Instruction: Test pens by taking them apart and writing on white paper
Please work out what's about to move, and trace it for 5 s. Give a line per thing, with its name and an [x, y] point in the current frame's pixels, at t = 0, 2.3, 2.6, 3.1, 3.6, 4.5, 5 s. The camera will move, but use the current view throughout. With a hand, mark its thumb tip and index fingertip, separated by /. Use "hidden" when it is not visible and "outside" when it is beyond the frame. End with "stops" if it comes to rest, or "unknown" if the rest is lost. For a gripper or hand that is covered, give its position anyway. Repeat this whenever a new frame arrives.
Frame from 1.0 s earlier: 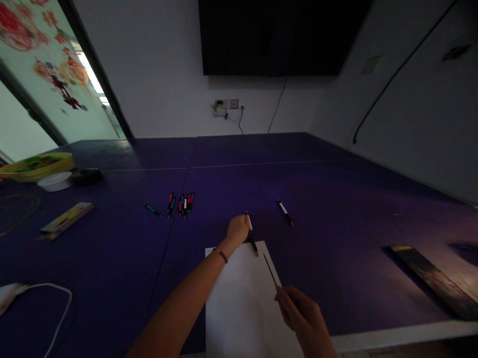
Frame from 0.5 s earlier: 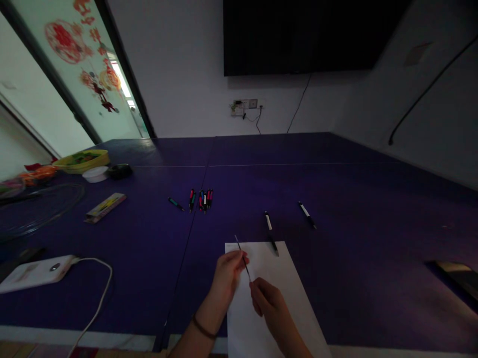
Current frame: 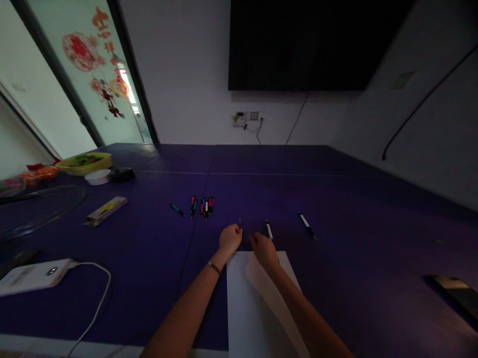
black lower pen barrel: hidden [274, 254] [253, 274] [252, 276] [254, 273] [248, 264] [258, 250]
silver pen tip cone: hidden hidden hidden hidden [264, 285] [275, 245] [278, 246]
left hand: [241, 231]/[242, 236] [257, 310]/[261, 316] [259, 275]/[264, 278] [259, 270]/[259, 282] [257, 264]/[256, 280] [253, 257]/[251, 258] [259, 243]/[259, 243]
right hand: [252, 237]/[252, 245] [277, 259]/[274, 261] [258, 284]/[256, 291] [256, 288]/[258, 299] [264, 273]/[259, 286] [275, 244]/[273, 246] [277, 244]/[276, 244]

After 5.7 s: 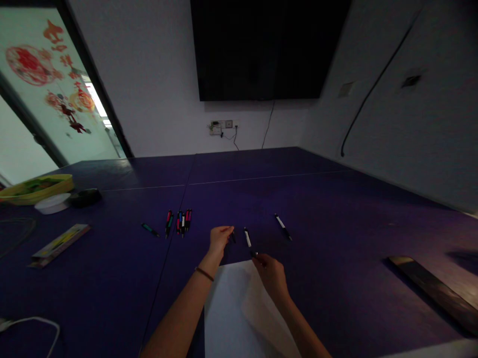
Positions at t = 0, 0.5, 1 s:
white upper pen barrel with black clicker: [247, 238] [247, 238] [246, 228]
left hand: [235, 227]/[234, 230] [235, 238]/[234, 240] [244, 239]/[241, 239]
right hand: [253, 258]/[250, 262] [249, 239]/[249, 241] [249, 226]/[249, 229]

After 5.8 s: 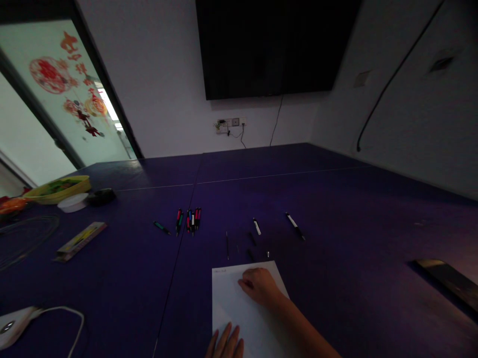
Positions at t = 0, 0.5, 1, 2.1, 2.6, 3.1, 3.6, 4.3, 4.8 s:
thin ink refill: [228, 246] [228, 246] [227, 242] [220, 237] [221, 237] [221, 237] [226, 238] [228, 243] [230, 246]
right hand: [242, 282]/[246, 290] [248, 264]/[240, 259] [257, 253]/[253, 246] [237, 250]/[234, 246] [237, 249]/[234, 246] [237, 248]/[235, 246] [239, 249]/[237, 247] [248, 254]/[248, 256] [253, 252]/[252, 255]

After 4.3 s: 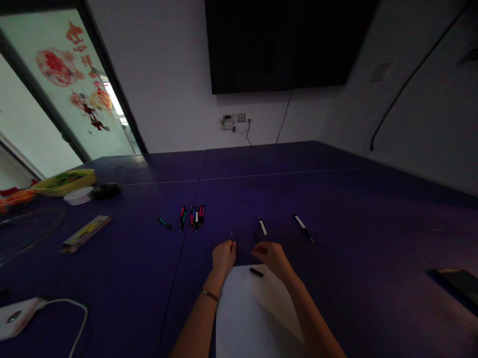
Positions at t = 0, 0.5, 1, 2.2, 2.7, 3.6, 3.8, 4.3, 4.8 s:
white upper pen barrel with black clicker: [262, 227] [262, 227] [262, 227] [262, 227] [262, 227] [262, 227] [264, 229] [249, 218] [234, 232]
black lower pen barrel: [256, 237] [256, 237] [255, 238] [250, 246] [239, 262] [270, 241] [283, 237] [289, 234] [287, 234]
thin ink refill: [232, 242] [234, 245] [236, 252] [236, 252] [235, 249] [257, 228] [269, 221] [267, 225] [261, 231]
left hand: [235, 244]/[236, 253] [236, 247]/[237, 253] [233, 237]/[233, 244] [243, 242]/[248, 243] [220, 232]/[228, 233] [232, 234]/[240, 227] [256, 231]/[266, 228] [250, 224]/[251, 222] [234, 234]/[235, 231]
right hand: [253, 254]/[253, 256] [258, 252]/[257, 255] [258, 243]/[256, 241] [246, 247]/[244, 246] [235, 261]/[239, 261] [262, 238]/[260, 246] [272, 234]/[270, 240] [277, 232]/[277, 237] [276, 235]/[277, 238]

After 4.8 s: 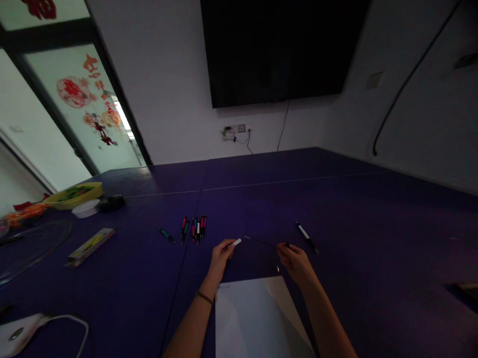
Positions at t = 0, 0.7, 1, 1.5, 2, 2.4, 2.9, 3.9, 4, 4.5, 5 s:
white upper pen barrel with black clicker: [235, 244] [243, 254] [250, 262] [251, 271] [240, 260] [241, 260] [242, 261] stops
black lower pen barrel: [288, 246] [279, 251] [277, 251] [271, 255] [270, 251] [272, 247] [269, 247] [257, 255] [257, 255] [258, 261] [257, 260]
thin ink refill: [261, 242] [261, 253] [261, 255] [259, 260] [257, 255] [257, 252] [256, 253] hidden hidden hidden hidden
left hand: [235, 246]/[237, 242] [247, 257]/[248, 253] [254, 268]/[256, 259] [257, 272]/[260, 265] [250, 255]/[253, 261] [251, 258]/[254, 260] [252, 260]/[256, 262] [253, 262]/[255, 264] [254, 263]/[255, 266] [252, 264]/[252, 261] [250, 263]/[251, 260]
right hand: [278, 246]/[279, 249] [265, 252]/[267, 254] [263, 249]/[264, 254] [258, 252]/[259, 256] [270, 244]/[261, 241] [266, 249]/[269, 247] [265, 251]/[267, 243] [256, 258]/[255, 256] [256, 259]/[255, 257] [255, 261]/[259, 268] [257, 264]/[259, 264]

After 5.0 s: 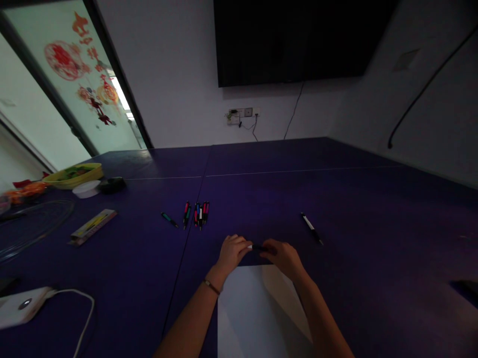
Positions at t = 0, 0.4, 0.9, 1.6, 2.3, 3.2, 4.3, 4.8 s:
white upper pen barrel with black clicker: [248, 247] [249, 246] [248, 245] [248, 245] [241, 238] [235, 235] [230, 232] [234, 234]
black lower pen barrel: [260, 248] [260, 248] [259, 248] [257, 247] [255, 246] [247, 245] [245, 240] [248, 240]
left hand: [253, 250]/[254, 247] [252, 250]/[254, 246] [253, 250]/[255, 248] [251, 248]/[253, 246] [248, 244]/[253, 238] [231, 228]/[233, 230] stops
right hand: [260, 251]/[261, 252] [263, 251]/[265, 255] [261, 247]/[265, 261] [260, 247]/[263, 261] [258, 250]/[263, 262] [254, 242]/[248, 250] [253, 247]/[250, 247] [254, 243]/[255, 241]

